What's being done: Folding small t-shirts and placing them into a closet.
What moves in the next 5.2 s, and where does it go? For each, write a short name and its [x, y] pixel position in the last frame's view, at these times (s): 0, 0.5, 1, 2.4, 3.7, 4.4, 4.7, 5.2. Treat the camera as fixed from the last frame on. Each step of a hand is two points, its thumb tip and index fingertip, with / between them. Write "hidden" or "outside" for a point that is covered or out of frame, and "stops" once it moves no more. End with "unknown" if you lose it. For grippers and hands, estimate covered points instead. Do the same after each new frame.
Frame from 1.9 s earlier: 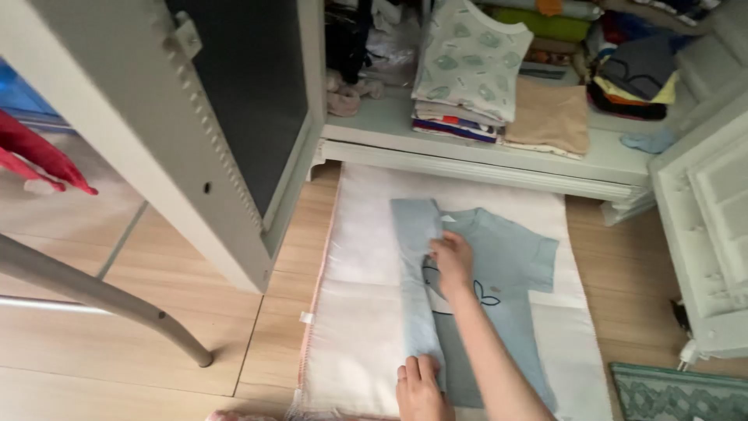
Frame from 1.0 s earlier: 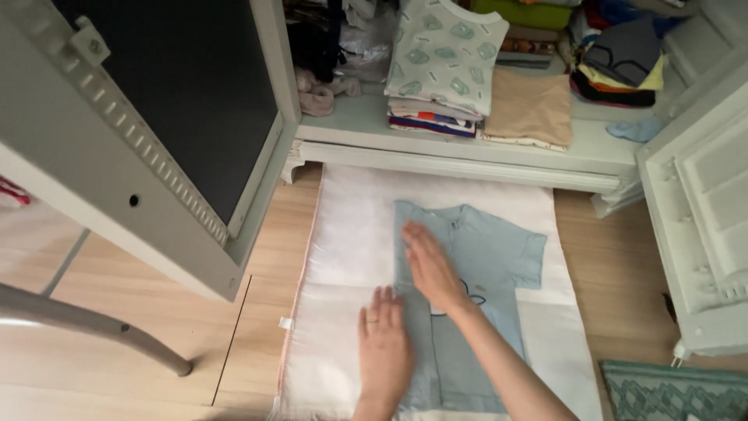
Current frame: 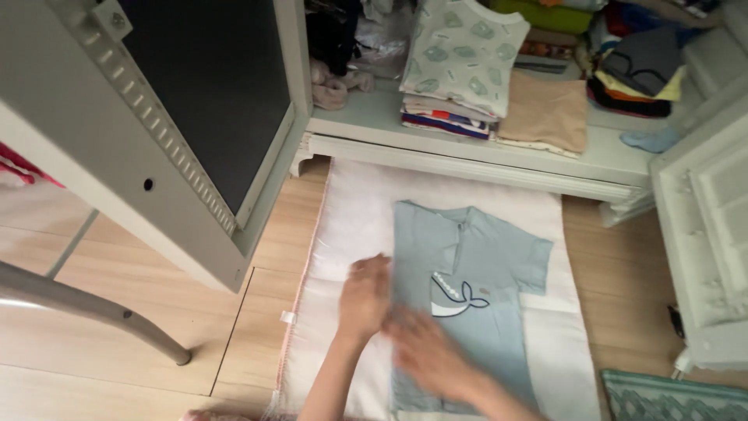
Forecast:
light blue whale t-shirt: [460, 304] [460, 304] [448, 311] [441, 303] [439, 305] [436, 302] [437, 303] [444, 301]
left hand: [385, 278]/[393, 268] [422, 297]/[407, 261] [552, 412]/[534, 389] [442, 321]/[433, 323] [473, 264]/[471, 244] [479, 250]/[480, 223] [483, 250]/[478, 221] [475, 256]/[482, 234]
right hand: [396, 355]/[381, 330] outside [531, 277]/[552, 276] [485, 238]/[478, 233] [480, 411]/[458, 390] [470, 376]/[491, 396] [463, 396]/[499, 415] [464, 362]/[448, 324]

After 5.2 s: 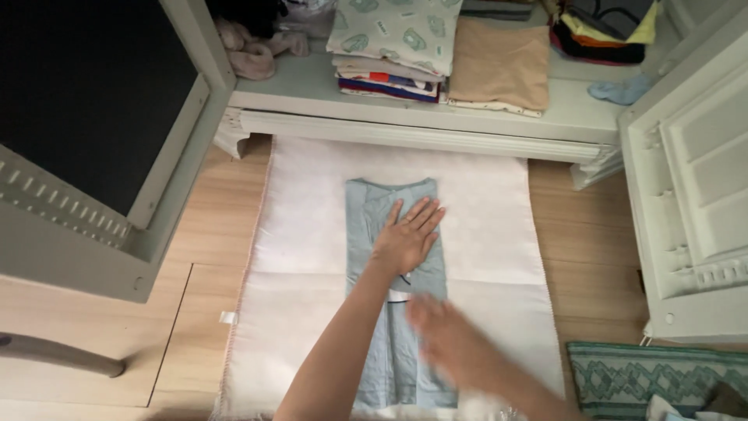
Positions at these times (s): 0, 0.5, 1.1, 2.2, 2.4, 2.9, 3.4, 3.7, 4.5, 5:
light blue whale t-shirt: [400, 288] [400, 288] [394, 299] [395, 306] [390, 307] [389, 312] [394, 323] [393, 329] [393, 329] [397, 325]
left hand: [436, 235]/[443, 209] [383, 295]/[382, 252] [342, 380]/[363, 356] [353, 290]/[354, 281] [348, 292]/[342, 290] [346, 318]/[340, 329] [343, 316]/[338, 317] [380, 345]/[365, 312] [380, 297]/[380, 259] [366, 345]/[332, 337]
right hand: [423, 349]/[405, 310] [446, 334]/[438, 295] [456, 385]/[431, 351] [435, 299]/[441, 279] [432, 300]/[437, 285] [431, 328]/[436, 326] [440, 333]/[442, 333] [453, 322]/[458, 312] [389, 322]/[386, 285] [363, 346]/[372, 321]

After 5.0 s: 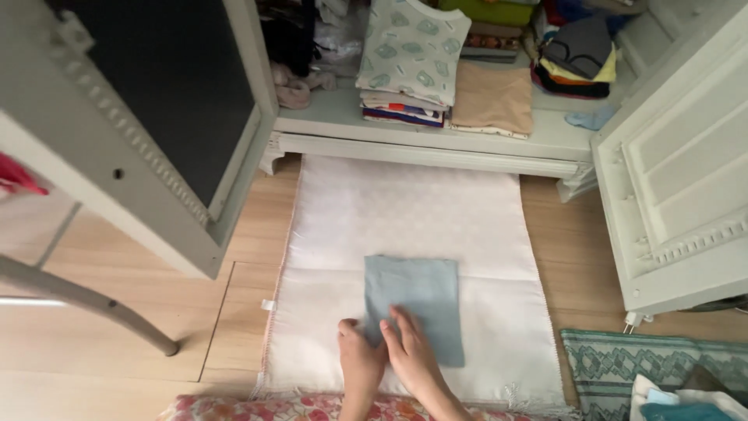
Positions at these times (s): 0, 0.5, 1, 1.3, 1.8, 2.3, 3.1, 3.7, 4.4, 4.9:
light blue whale t-shirt: [414, 309] [396, 304] [401, 320] [428, 244] [417, 284] [417, 305] [417, 305] [427, 308] [537, 24] [494, 82]
left hand: [386, 327]/[356, 323] [435, 361]/[422, 321] [447, 366]/[452, 362] [332, 253]/[396, 263] [379, 307]/[363, 304] [400, 299]/[399, 271] [405, 297]/[386, 264] [406, 326]/[401, 314] [493, 44]/[480, 50] [462, 105]/[461, 113]
right hand: [386, 324]/[391, 308] [457, 320]/[446, 287] [427, 325]/[433, 331] [454, 256]/[442, 245] [450, 318]/[461, 311] [436, 287]/[436, 273] [429, 299]/[444, 273] [457, 340]/[451, 320] [557, 67]/[571, 32] [518, 103]/[529, 80]

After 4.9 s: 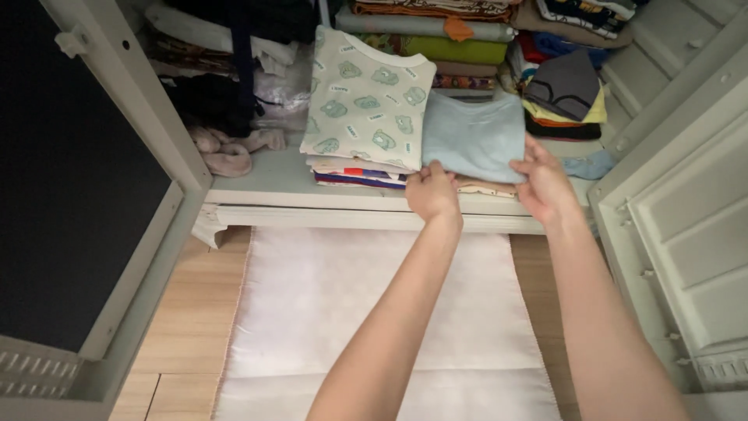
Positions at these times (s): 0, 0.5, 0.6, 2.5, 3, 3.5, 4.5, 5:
white t-shirt with maroon trim: hidden hidden hidden hidden outside outside [352, 376] outside
left hand: [438, 163]/[437, 171] [427, 195]/[431, 195] [421, 222]/[423, 223] outside outside [341, 212]/[354, 197] outside outside
right hand: [504, 164]/[515, 134] [480, 161]/[490, 136] [470, 191]/[480, 168] unknown

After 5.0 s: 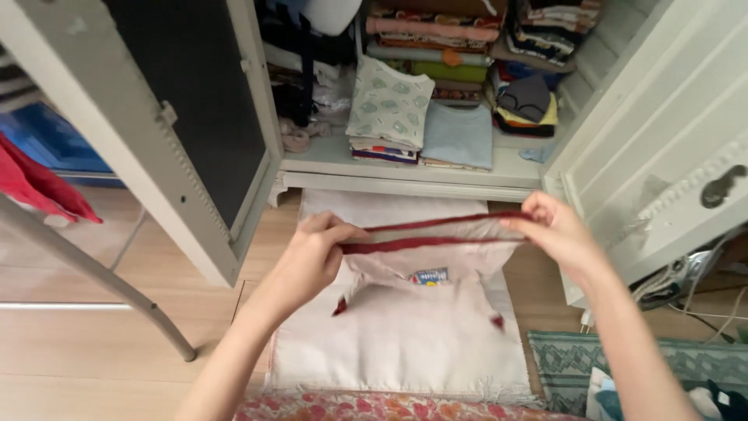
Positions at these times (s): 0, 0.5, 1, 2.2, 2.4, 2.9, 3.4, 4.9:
white t-shirt with maroon trim: [423, 267] [433, 285] [444, 270] [517, 302] [496, 279] [454, 284] [436, 200] [392, 313]
left hand: [341, 248]/[363, 245] [347, 249]/[321, 250] [353, 229]/[348, 220] [463, 358]/[462, 325] [412, 279]/[407, 273] [328, 252]/[310, 227] [317, 223]/[320, 199] [329, 248]/[332, 245]
right hand: [506, 226]/[521, 219] [555, 201]/[562, 186] [572, 193]/[573, 179] [565, 182]/[553, 174] [634, 180]/[627, 176] [630, 240]/[617, 229] [540, 218]/[542, 209] [459, 257]/[464, 264]

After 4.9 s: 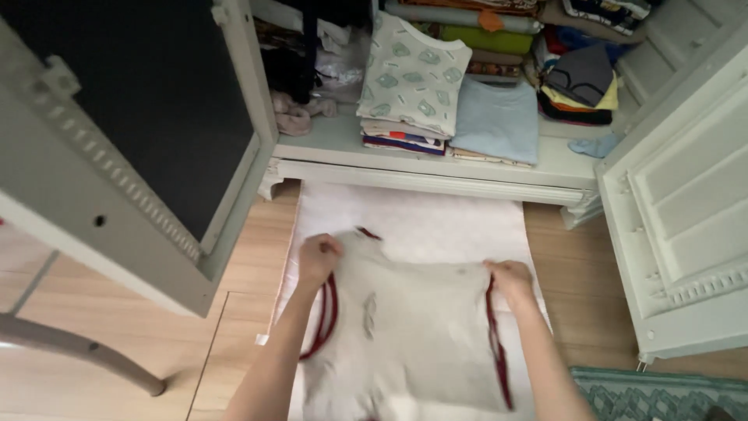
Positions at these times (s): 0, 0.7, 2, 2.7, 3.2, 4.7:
white t-shirt with maroon trim: [407, 330] [402, 298] [416, 309] stops
left hand: [333, 251]/[337, 247] [335, 297]/[325, 271] [382, 349]/[364, 313] [388, 349]/[361, 311] [388, 347]/[358, 309] [394, 282]/[383, 254]
right hand: [486, 264]/[492, 272] [479, 312]/[500, 306] [404, 341]/[401, 312] [422, 317]/[414, 292] [444, 309]/[441, 285] [467, 288]/[469, 264]

